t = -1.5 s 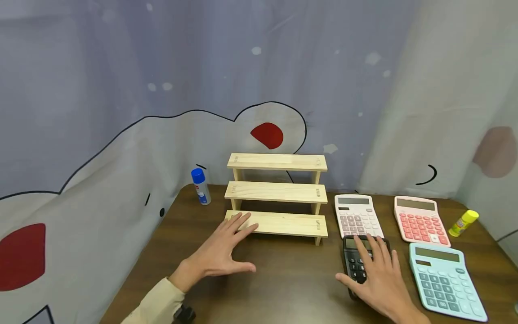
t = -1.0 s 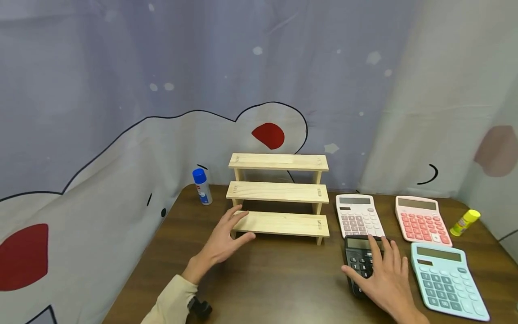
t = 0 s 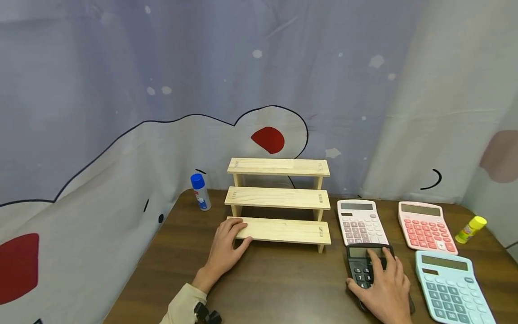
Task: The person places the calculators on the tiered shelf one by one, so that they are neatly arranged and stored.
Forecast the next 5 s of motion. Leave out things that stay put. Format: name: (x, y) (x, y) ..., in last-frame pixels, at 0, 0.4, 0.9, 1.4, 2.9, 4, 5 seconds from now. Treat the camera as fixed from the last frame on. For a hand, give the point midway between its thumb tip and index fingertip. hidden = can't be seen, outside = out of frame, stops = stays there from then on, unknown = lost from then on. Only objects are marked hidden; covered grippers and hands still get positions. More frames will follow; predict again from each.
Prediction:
black calculator: (376, 274) (372, 273) (358, 276) (325, 285) (279, 284) (268, 270) (263, 200)
right hand: (354, 262) (349, 263) (335, 270) (303, 285) (259, 286) (251, 271) (250, 205)

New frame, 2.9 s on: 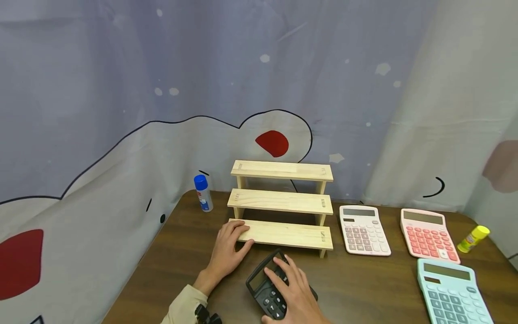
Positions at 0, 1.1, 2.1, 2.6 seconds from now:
black calculator: (280, 287) (271, 273) (267, 202) (261, 174)
right hand: (260, 289) (252, 274) (253, 207) (248, 177)

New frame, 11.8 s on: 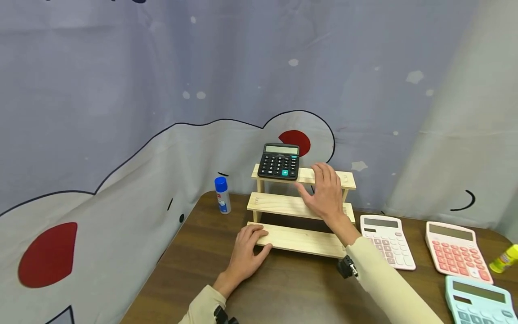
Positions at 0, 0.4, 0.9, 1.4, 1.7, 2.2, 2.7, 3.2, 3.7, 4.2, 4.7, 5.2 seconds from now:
white calculator with pale pink keys: (386, 241) (386, 241) (386, 241) (386, 241) (386, 241) (386, 241) (386, 241) (386, 241) (384, 241) (383, 236) (384, 232) (382, 228)
right hand: (300, 175) (324, 183) (359, 202) (371, 217) (376, 225) (375, 232) (376, 238) (376, 239) (374, 239) (374, 235) (373, 232) (372, 229)

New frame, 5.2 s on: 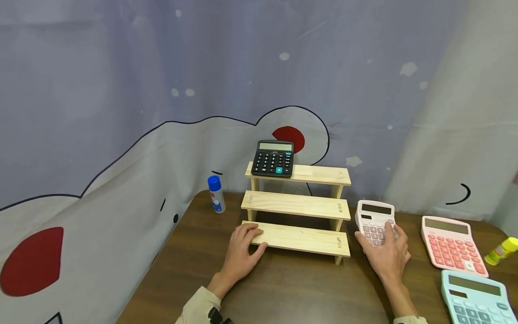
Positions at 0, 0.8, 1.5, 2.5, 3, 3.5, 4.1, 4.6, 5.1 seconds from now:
white calculator with pale pink keys: (377, 225) (379, 222) (374, 214) (362, 208) (359, 206) (355, 194) (349, 179) (338, 166) (327, 156)
right hand: (368, 226) (369, 223) (365, 215) (352, 212) (349, 210) (344, 197) (338, 182) (328, 168) (318, 157)

